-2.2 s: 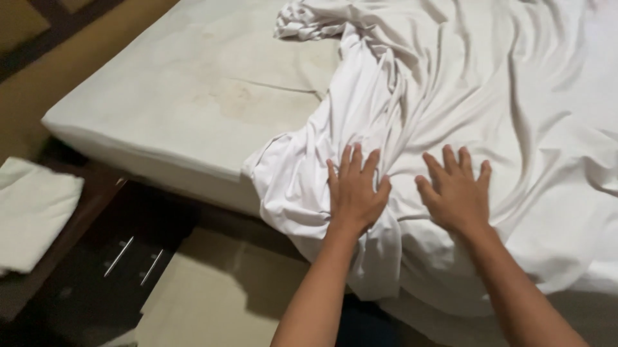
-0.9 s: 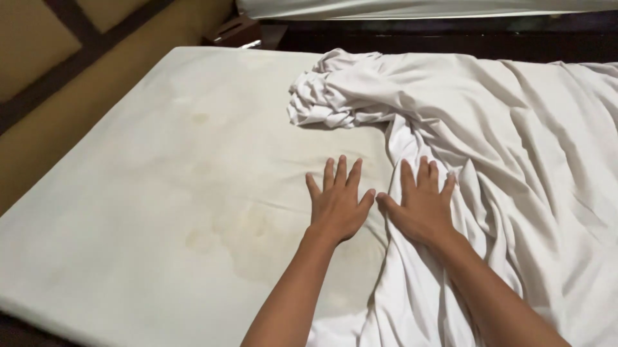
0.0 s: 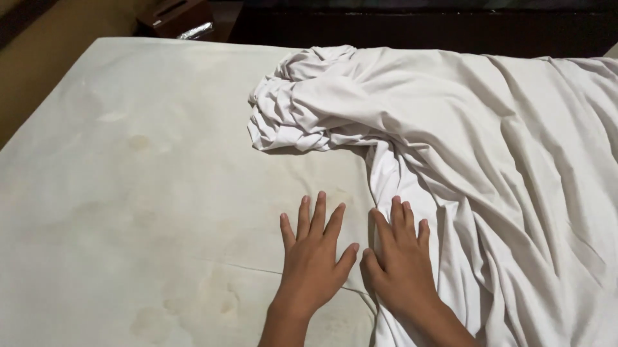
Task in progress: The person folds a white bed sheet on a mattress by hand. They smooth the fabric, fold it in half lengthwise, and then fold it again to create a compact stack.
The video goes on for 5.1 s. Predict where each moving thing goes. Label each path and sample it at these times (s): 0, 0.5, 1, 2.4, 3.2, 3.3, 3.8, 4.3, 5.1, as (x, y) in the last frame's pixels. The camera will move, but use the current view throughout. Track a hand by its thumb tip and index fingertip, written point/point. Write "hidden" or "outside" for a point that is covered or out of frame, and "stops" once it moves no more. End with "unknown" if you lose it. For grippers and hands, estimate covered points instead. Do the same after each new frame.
white bed sheet: (488, 188) (488, 188) (488, 188) outside outside outside outside outside outside
left hand: (355, 246)/(340, 206) (357, 249)/(343, 208) (352, 270)/(338, 226) outside outside outside outside outside outside
right hand: (368, 254)/(376, 212) (373, 255)/(381, 209) (391, 265)/(381, 228) outside outside outside outside outside outside

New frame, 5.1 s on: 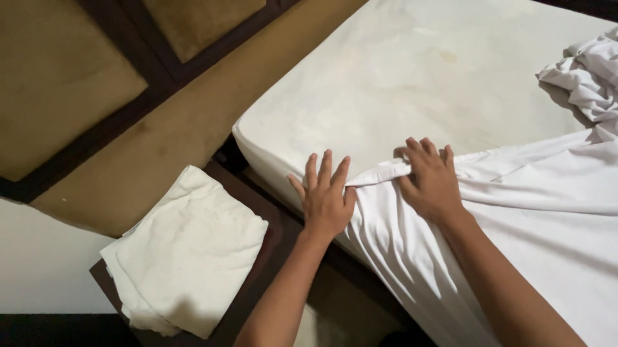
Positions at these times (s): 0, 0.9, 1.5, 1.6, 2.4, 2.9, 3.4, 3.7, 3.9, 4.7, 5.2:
white bed sheet: (521, 222) (499, 219) (484, 215) (480, 214) (449, 219) (436, 198) (388, 189) (365, 162) (355, 149) (353, 175) (367, 183)
left hand: (351, 189)/(348, 160) (363, 187)/(350, 148) (360, 186)/(348, 146) (361, 185)/(348, 145) (359, 179)/(350, 141) (333, 162)/(336, 146) (289, 156)/(284, 136) (287, 161)/(272, 133) (291, 155)/(270, 127) (292, 163)/(282, 158) (270, 160)/(270, 160)
right hand: (404, 172)/(406, 145) (396, 182)/(396, 149) (393, 179)/(393, 144) (391, 177)/(392, 142) (379, 170)/(362, 137) (354, 159)/(339, 118) (316, 152)/(301, 116) (311, 155)/(296, 126) (306, 150)/(292, 120) (315, 120)/(299, 97) (283, 155)/(268, 140)

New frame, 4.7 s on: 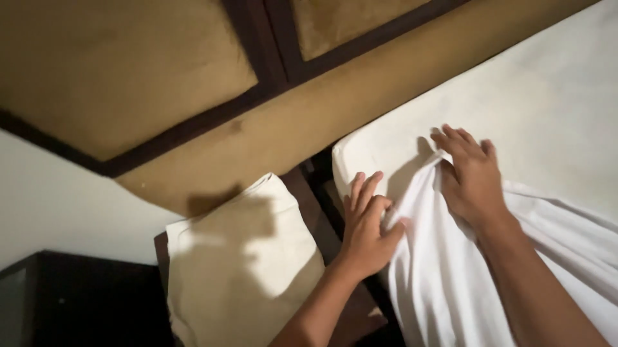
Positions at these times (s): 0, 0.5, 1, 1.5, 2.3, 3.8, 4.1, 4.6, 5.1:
white bed sheet: (492, 270) (512, 289) (518, 297) (566, 330) (614, 346) outside outside outside outside
left hand: (403, 221)/(389, 208) (373, 205)/(371, 204) (385, 222)/(392, 218) (456, 211)/(441, 205) (490, 225)/(492, 215) (580, 256)/(563, 237) (523, 279)/(503, 257) (493, 279)/(488, 263) (489, 233)/(487, 222)
right hand: (445, 168)/(434, 134) (393, 207)/(379, 183) (497, 173)/(487, 158) (455, 239)/(447, 185) (497, 257)/(487, 209) outside (589, 271)/(596, 214) (560, 244)/(572, 226) (580, 240)/(582, 222)

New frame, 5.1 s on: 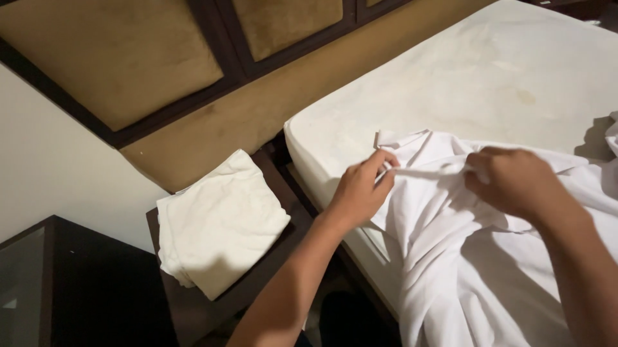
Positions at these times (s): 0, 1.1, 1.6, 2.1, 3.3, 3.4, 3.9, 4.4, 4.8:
white bed sheet: (502, 246) (422, 238) (402, 228) (377, 203) (389, 219) (390, 221) (392, 209) (400, 210) (400, 211)
left hand: (394, 172)/(394, 165) (316, 169)/(303, 138) (286, 149)/(282, 148) (283, 124)/(280, 127) (304, 161)/(301, 147) (306, 162)/(301, 149) (305, 151)/(302, 149) (299, 156)/(299, 154) (300, 161)/(307, 157)
right hand: (470, 180)/(472, 168) (334, 149)/(333, 142) (349, 144)/(349, 136) (340, 93)/(336, 82) (338, 157)/(338, 142) (340, 157)/(343, 140) (322, 126)/(323, 122) (335, 134)/(334, 130) (318, 147)/(311, 137)

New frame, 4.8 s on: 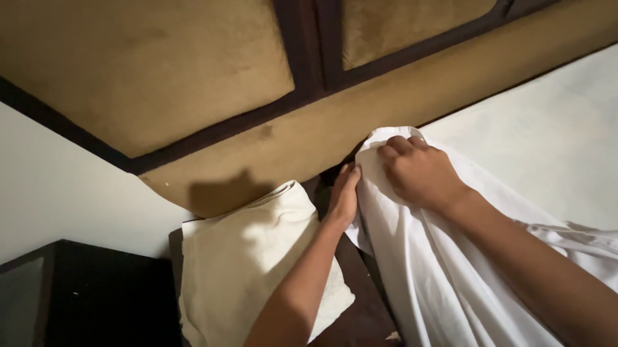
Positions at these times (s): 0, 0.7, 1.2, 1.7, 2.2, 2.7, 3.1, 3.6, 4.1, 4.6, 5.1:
white bed sheet: (473, 260) (482, 267) (503, 278) outside stops
left hand: (357, 170)/(362, 164) (405, 184)/(401, 158) (452, 219)/(442, 178) (531, 283)/(516, 227) outside outside outside outside outside unknown
right hand: (392, 168)/(384, 152) (442, 198)/(441, 160) (527, 195)/(526, 174) (572, 345)/(602, 290) outside outside outside outside outside unknown

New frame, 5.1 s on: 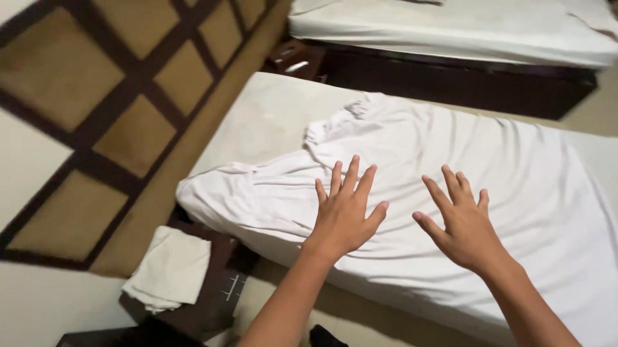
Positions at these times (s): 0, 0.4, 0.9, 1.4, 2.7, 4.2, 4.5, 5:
left hand: (385, 205)/(372, 166) (535, 272)/(524, 215) outside outside unknown
right hand: (416, 215)/(426, 178) (588, 291)/(614, 242) outside outside unknown

